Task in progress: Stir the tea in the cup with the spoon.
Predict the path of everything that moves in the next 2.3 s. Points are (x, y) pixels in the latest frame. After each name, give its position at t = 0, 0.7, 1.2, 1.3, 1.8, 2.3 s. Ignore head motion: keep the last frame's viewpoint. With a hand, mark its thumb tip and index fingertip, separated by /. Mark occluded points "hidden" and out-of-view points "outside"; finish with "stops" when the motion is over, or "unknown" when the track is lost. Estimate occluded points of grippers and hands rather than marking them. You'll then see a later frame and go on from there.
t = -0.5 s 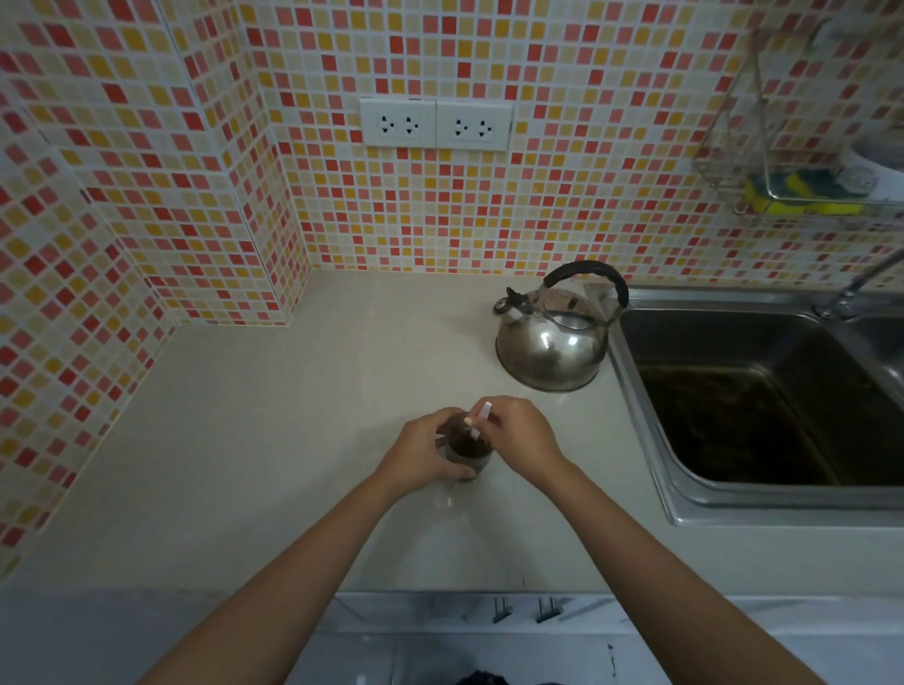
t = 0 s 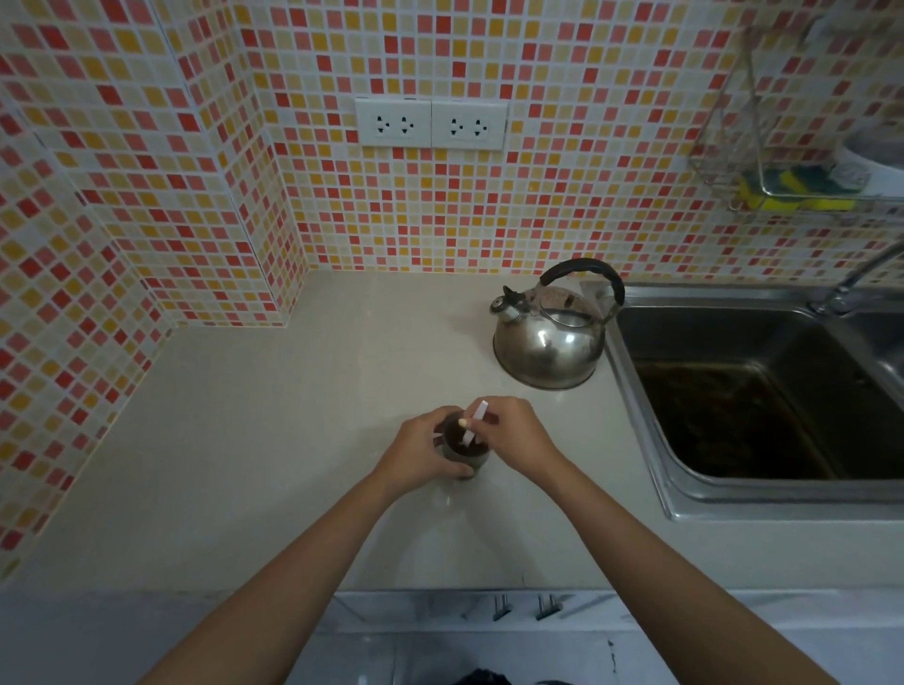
white plastic spoon: (475, 424) (483, 419) (475, 426) (475, 419) (489, 421) (496, 424)
right hand: (465, 421)/(464, 428) (480, 412)/(477, 423) (469, 418)/(469, 432) (467, 410)/(468, 421) (487, 412)/(484, 432) (493, 417)/(482, 425)

